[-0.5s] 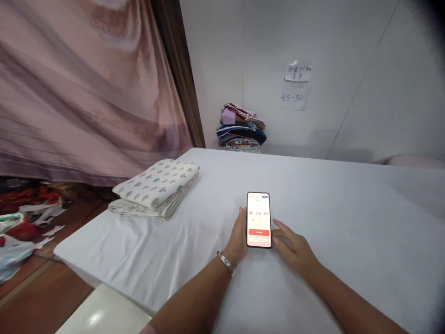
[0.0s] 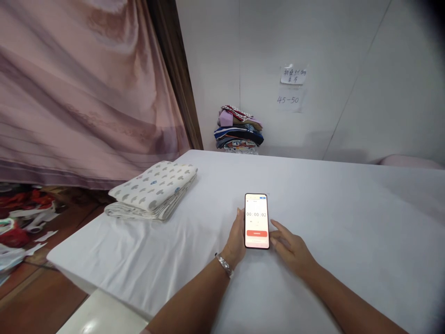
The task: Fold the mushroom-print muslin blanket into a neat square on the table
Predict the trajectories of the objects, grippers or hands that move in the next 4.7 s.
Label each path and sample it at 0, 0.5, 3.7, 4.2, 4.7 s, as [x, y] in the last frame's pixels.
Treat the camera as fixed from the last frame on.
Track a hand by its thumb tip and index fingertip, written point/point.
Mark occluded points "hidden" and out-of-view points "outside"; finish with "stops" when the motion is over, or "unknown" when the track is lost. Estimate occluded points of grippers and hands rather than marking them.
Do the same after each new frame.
mushroom-print muslin blanket: [154, 185] [154, 185] [154, 185] [154, 185] [144, 182]

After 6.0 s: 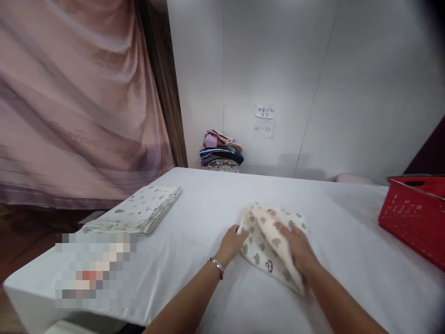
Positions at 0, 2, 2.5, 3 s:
left hand: [248, 231]/[245, 233] [279, 278]/[292, 282] [246, 223]/[244, 224] [291, 271]/[296, 276]
right hand: [280, 227]/[279, 221] [292, 290]/[278, 256] unknown

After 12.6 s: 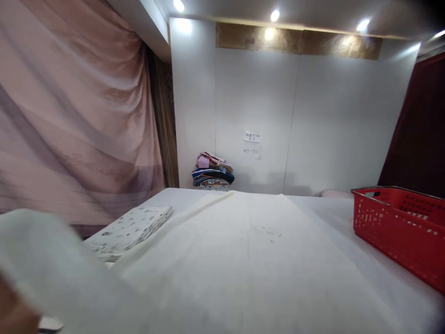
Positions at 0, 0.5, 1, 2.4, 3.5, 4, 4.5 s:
mushroom-print muslin blanket: hidden [245, 250] [246, 217] [243, 237] [221, 234] [216, 242] [214, 239]

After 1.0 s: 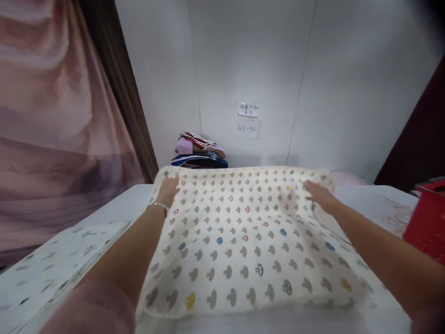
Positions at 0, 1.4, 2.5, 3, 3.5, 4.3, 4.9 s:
mushroom-print muslin blanket: [247, 237] [245, 286] [203, 302] [201, 282] [197, 277] [188, 283] [188, 286]
left hand: [177, 175]/[175, 171] outside/[110, 324] [218, 266]/[216, 265] [213, 230]/[213, 230] [214, 235]/[215, 229] [235, 237]/[240, 229] [251, 244]/[255, 242]
right hand: [306, 182]/[304, 180] outside outside [234, 222]/[234, 220] unknown

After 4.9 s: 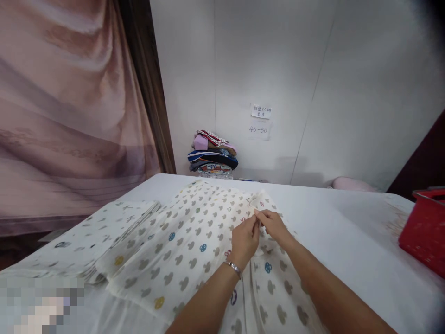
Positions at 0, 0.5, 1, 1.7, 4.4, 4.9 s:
mushroom-print muslin blanket: [209, 248] [210, 248] [232, 248] hidden [253, 275] [254, 280]
left hand: [259, 224]/[262, 223] [266, 229]/[271, 220] [267, 242]/[267, 238] [225, 227]/[228, 221] [240, 225]/[240, 222] [225, 219]/[222, 223]
right hand: [256, 210]/[258, 223] [265, 223]/[268, 231] [367, 196]/[369, 197] unknown

